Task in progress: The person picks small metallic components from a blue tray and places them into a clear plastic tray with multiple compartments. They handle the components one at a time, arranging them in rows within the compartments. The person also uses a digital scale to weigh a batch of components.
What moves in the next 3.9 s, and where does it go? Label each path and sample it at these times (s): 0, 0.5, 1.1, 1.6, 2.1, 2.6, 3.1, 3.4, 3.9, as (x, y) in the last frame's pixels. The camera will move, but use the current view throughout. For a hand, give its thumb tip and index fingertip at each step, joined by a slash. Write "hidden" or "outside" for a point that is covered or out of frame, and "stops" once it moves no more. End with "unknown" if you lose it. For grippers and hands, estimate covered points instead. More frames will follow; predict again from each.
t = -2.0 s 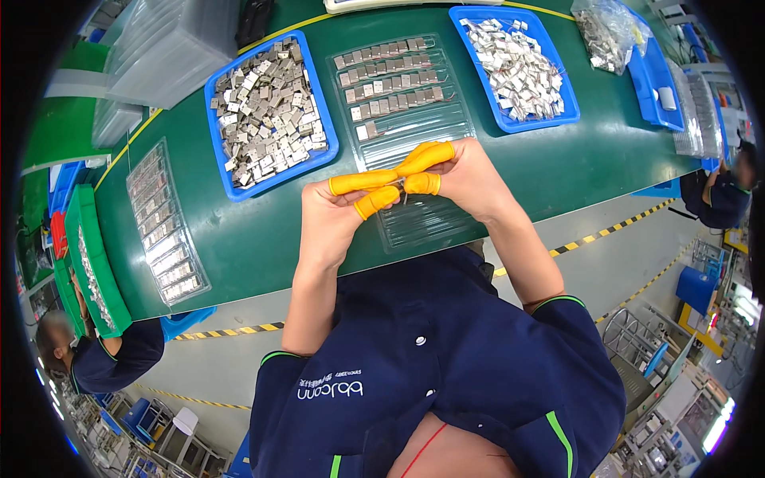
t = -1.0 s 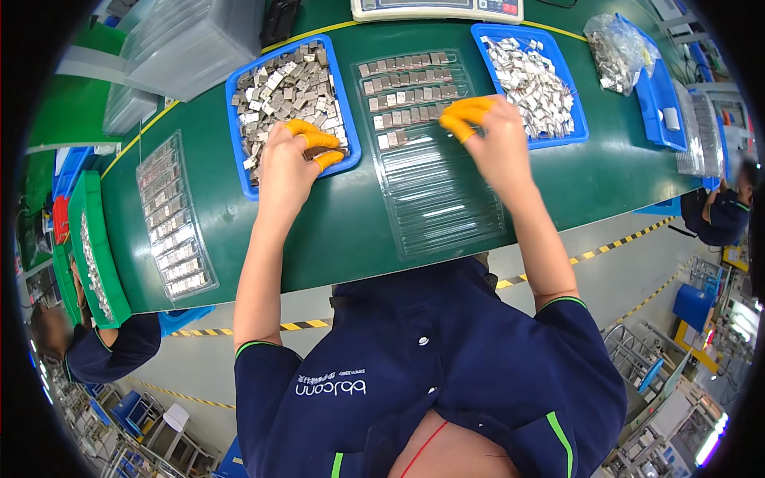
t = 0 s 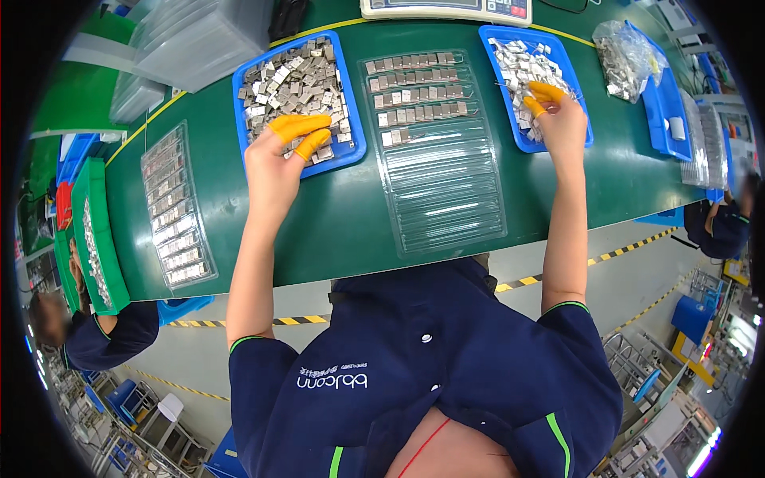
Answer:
grey metal connector shell: (329, 127) (366, 144) (408, 167) (429, 197) (425, 196) (415, 134) stops
white connector insert: hidden (545, 94) (418, 161) (435, 196) hidden hidden hidden hidden hidden
grey metal connector shell: hidden hidden hidden hidden hidden hidden hidden (316, 122) (364, 146)
left hand: (315, 134)/(315, 116) (354, 152)/(352, 132) (405, 181)/(401, 160) (415, 207)/(417, 188) (415, 205)/(418, 186) (322, 149)/(313, 134) (338, 134)/(325, 128) (321, 129)/(312, 118) (353, 144)/(351, 132)
right hand: (529, 100)/(538, 93) (537, 94)/(545, 95) (433, 168)/(430, 148) (437, 203)/(433, 185) (432, 202)/(428, 191) (436, 137)/(430, 127) (548, 98)/(551, 94) (520, 95)/(528, 91) (530, 96)/(529, 81)

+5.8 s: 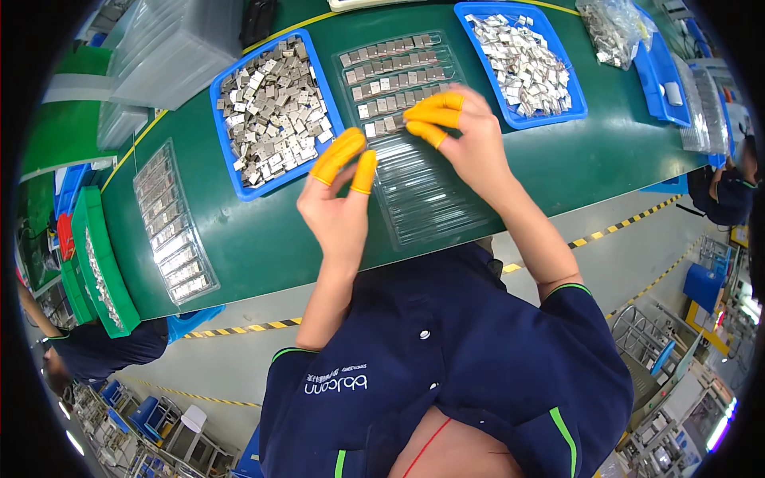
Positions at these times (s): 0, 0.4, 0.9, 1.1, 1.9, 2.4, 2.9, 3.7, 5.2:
grey metal connector shell: hidden hidden hidden hidden (305, 113) (383, 150) (391, 154) (403, 183) (418, 117)
white connector insert: hidden hidden hidden hidden (521, 72) (397, 146) (402, 149) hidden hidden
left hand: (368, 159)/(358, 140) (314, 144)/(301, 130) (304, 141)/(299, 129) (304, 132)/(293, 124) (304, 125)/(297, 111) (376, 163)/(369, 141) (383, 166)/(381, 149) (393, 195)/(393, 174) (314, 141)/(301, 126)
right hand: (420, 130)/(417, 117) (442, 112)/(441, 103) (542, 90)/(542, 73) (515, 82)/(516, 64) (517, 80)/(515, 64) (411, 149)/(405, 128) (418, 158)/(415, 135) (411, 192)/(406, 175) (471, 102)/(472, 90)

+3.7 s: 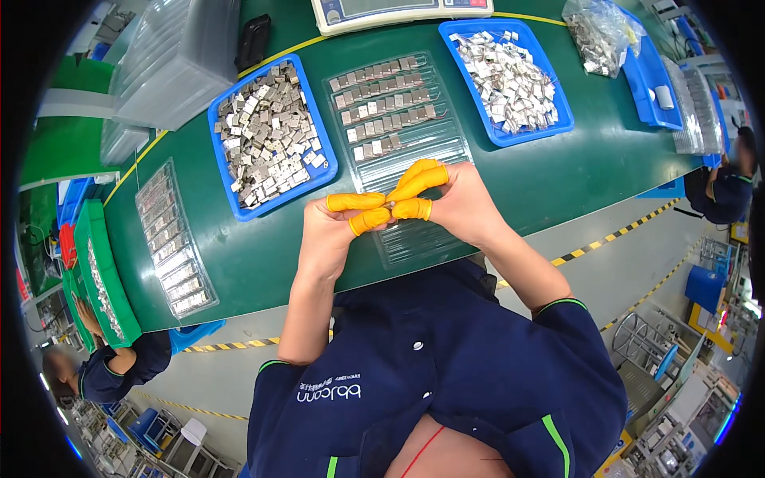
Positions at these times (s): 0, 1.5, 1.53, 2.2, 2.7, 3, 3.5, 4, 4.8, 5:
grey metal connector shell: (390, 204) (404, 138) (404, 138) hidden hidden hidden hidden hidden hidden hidden
left hand: (380, 216)/(380, 196) (307, 164)/(294, 150) (305, 164)/(293, 150) (281, 150)/(272, 138) (271, 155)/(254, 130) (261, 148)/(250, 132) (254, 140)/(248, 134) (229, 132)/(222, 125) (254, 144)/(254, 127) (269, 143)/(269, 124)
right hand: (396, 214)/(392, 197) (456, 122)/(456, 110) (463, 119)/(464, 107) (479, 83)/(485, 67) (493, 81)/(492, 71) (480, 87)/(479, 74) (478, 85)/(481, 76) (496, 67)/(501, 62) (487, 73)/(487, 57) (492, 68)/(485, 58)

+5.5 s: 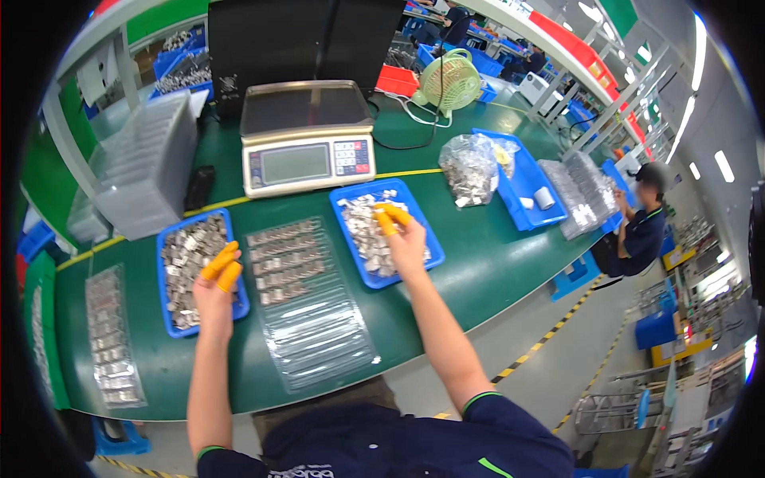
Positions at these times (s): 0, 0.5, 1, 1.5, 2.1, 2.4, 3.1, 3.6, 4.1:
grey metal connector shell: (237, 256) (265, 274) (270, 281) (271, 279) (268, 282) (273, 287) (283, 295) (280, 293) hidden
white connector insert: (378, 210) (284, 253) (280, 279) (282, 280) (276, 283) (281, 287) hidden hidden hidden
left hand: (234, 267)/(231, 251) (261, 282)/(256, 265) (266, 294)/(260, 277) (265, 293)/(261, 275) (265, 291)/(260, 281) (268, 295)/(265, 285) (277, 300)/(278, 283) (279, 302)/(273, 296) (271, 297)/(273, 295)
right hand: (379, 217)/(378, 206) (291, 260)/(292, 245) (289, 286)/(286, 271) (291, 287)/(288, 272) (285, 288)/(286, 273) (288, 296)/(287, 281) (285, 309)/(280, 290) (283, 304)/(281, 281) (289, 294)/(283, 286)

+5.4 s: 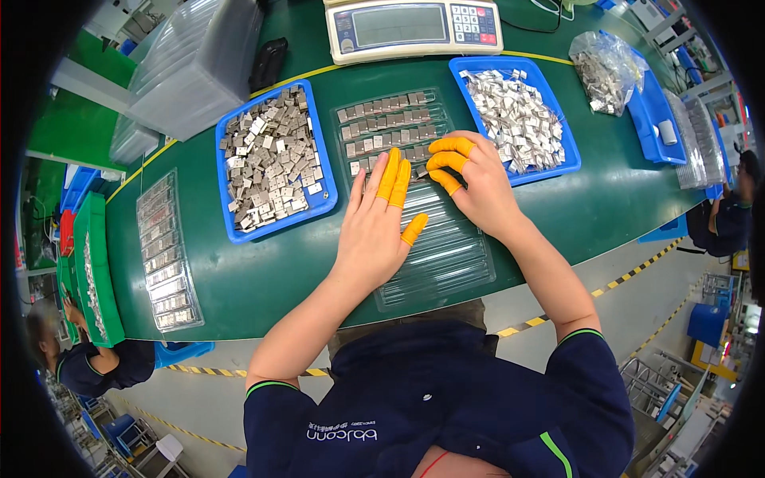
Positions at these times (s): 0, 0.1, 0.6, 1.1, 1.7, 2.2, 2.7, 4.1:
left hand: (421, 216)/(407, 168) (422, 218)/(407, 170) (429, 220)/(406, 164) (382, 249)/(348, 197) (390, 267)/(373, 221) (400, 263)/(381, 215) (273, 200)/(263, 188) (378, 186)/(377, 165)

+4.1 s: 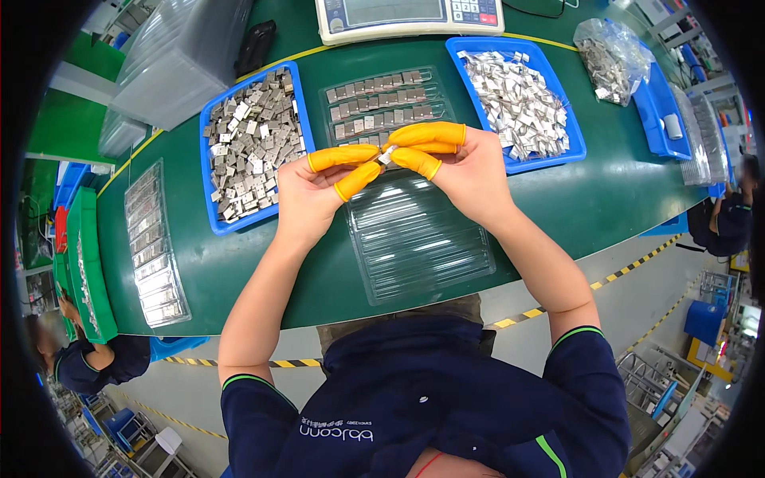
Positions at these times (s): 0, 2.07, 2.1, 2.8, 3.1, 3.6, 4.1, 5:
grey metal connector shell: (379, 160) (421, 153) (421, 153) (421, 153) (421, 153) (421, 153) hidden hidden
grey metal connector shell: hidden hidden hidden hidden hidden (281, 140) (359, 147) (382, 178)
white connector insert: hidden hidden hidden hidden hidden (537, 77) (400, 117) (392, 185)
left hand: (366, 170)/(366, 148) (258, 153)/(251, 132) (251, 158)/(244, 137) (280, 172)/(275, 155) (288, 173)/(284, 154) (275, 147)/(268, 137) (345, 161)/(348, 136) (370, 188)/(370, 169)
right hand: (399, 158)/(393, 138) (501, 108)/(504, 90) (511, 105)/(515, 88) (528, 111)/(536, 100) (533, 110)/(537, 98) (535, 87)/(541, 76) (412, 127)/(408, 115) (399, 184)/(391, 161)

